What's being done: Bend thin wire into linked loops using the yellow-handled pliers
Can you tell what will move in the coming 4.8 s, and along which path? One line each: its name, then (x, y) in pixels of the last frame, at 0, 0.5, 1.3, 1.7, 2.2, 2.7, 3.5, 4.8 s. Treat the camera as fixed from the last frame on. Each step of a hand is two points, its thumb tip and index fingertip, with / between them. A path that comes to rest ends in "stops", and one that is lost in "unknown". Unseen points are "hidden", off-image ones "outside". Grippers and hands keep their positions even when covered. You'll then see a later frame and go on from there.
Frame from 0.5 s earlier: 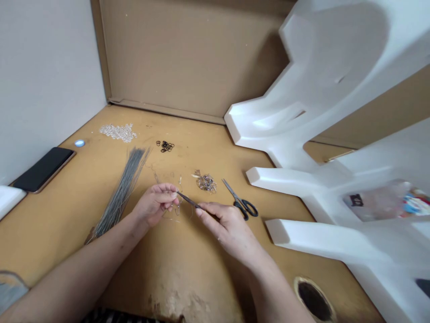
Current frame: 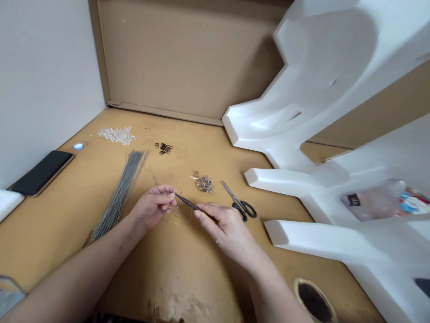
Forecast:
yellow-handled pliers: (194, 207) (196, 209) (202, 198) (198, 202) (195, 206) (196, 206) (195, 209) (193, 218)
thin wire chain of linked loops: (174, 202) (175, 203) (172, 198) (175, 206) (174, 209) (172, 211) (172, 215) (172, 209)
left hand: (177, 195)/(174, 193) (178, 198)/(175, 195) (170, 192)/(167, 190) (173, 199)/(172, 195) (171, 202)/(170, 200) (172, 203)/(169, 202) (172, 208)/(171, 205) (177, 204)/(170, 203)
right hand: (196, 210)/(192, 218) (199, 212)/(213, 232) (202, 203)/(200, 196) (205, 204)/(198, 197) (208, 206)/(197, 201) (209, 207)/(199, 200) (207, 209)/(199, 202) (206, 218)/(198, 214)

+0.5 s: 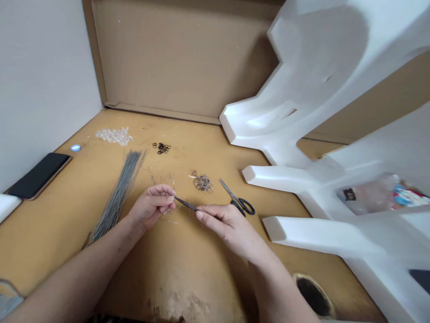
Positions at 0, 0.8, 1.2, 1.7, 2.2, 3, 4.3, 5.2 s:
yellow-handled pliers: (193, 208) (200, 197) (196, 201) (193, 205) (193, 205) (192, 207) (191, 217) (195, 209)
thin wire chain of linked loops: (173, 202) (170, 197) (174, 205) (172, 209) (170, 210) (171, 214) (170, 208) (171, 213)
left hand: (176, 197)/(173, 195) (168, 191)/(165, 190) (171, 198)/(170, 195) (169, 202)/(168, 199) (170, 203)/(167, 201) (170, 208)/(169, 205) (175, 203)/(168, 203) (173, 207)/(170, 204)
right hand: (197, 211)/(211, 230) (200, 202)/(198, 195) (203, 203)/(196, 196) (205, 204)/(194, 200) (206, 205)/(197, 199) (204, 207)/(197, 201) (204, 217)/(196, 212) (208, 210)/(200, 203)

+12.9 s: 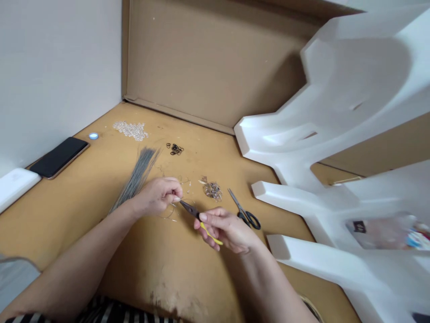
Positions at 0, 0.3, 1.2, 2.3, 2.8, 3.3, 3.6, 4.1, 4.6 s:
yellow-handled pliers: (197, 214) (198, 220) (195, 217) (201, 208) stops
left hand: (175, 197)/(177, 201) (178, 202)/(175, 206) (184, 190)/(178, 191) (186, 189)/(179, 189) (187, 189)/(179, 188) (188, 188)/(180, 188) (187, 188)/(180, 188) (184, 187)/(180, 187) (182, 188)/(179, 188)
right hand: (198, 214)/(198, 225) (198, 217)/(198, 231) (194, 222)/(191, 226) (199, 212)/(200, 204) (199, 210)/(199, 205) (199, 210)/(199, 204) (199, 210)/(199, 205) (201, 210)/(197, 206) (201, 208)/(195, 213)

